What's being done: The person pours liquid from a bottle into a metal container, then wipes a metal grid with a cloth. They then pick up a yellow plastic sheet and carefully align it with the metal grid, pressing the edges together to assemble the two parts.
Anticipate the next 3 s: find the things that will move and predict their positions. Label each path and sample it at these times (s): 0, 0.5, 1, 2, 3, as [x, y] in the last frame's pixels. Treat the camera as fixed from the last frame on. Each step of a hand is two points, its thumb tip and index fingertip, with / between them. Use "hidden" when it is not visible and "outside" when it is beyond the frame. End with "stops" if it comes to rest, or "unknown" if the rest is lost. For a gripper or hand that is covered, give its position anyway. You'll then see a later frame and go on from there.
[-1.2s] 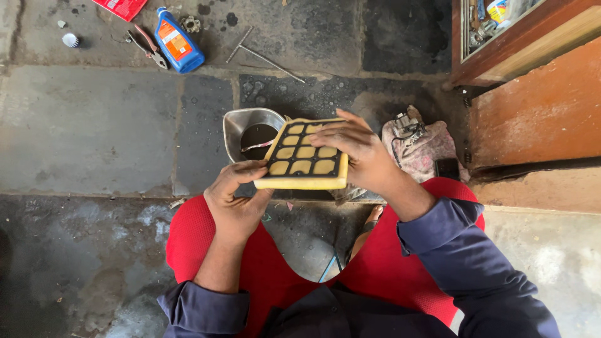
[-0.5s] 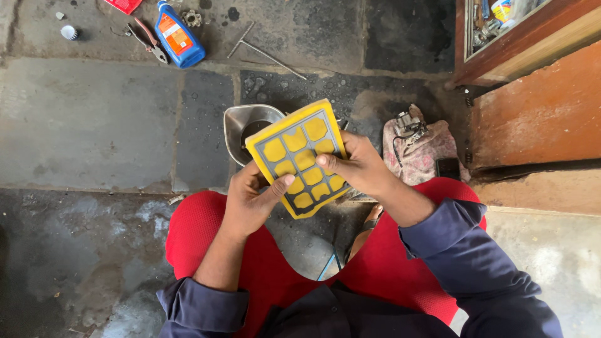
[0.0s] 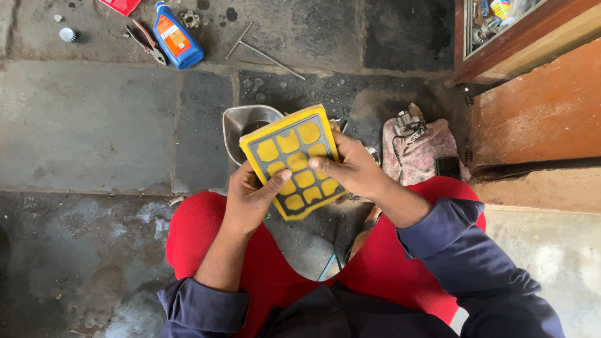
yellow foam filter with metal grid: [295, 162] [304, 184] [242, 138] [301, 175] [473, 159]
left hand: [286, 175]/[286, 158] [292, 183]/[293, 168] [229, 154]/[228, 141] [286, 182]/[287, 167] [158, 160]/[162, 157]
right hand: [312, 161]/[307, 137] [350, 142]/[333, 104] [330, 169]/[305, 127] [346, 139]/[328, 92] [477, 171]/[485, 168]

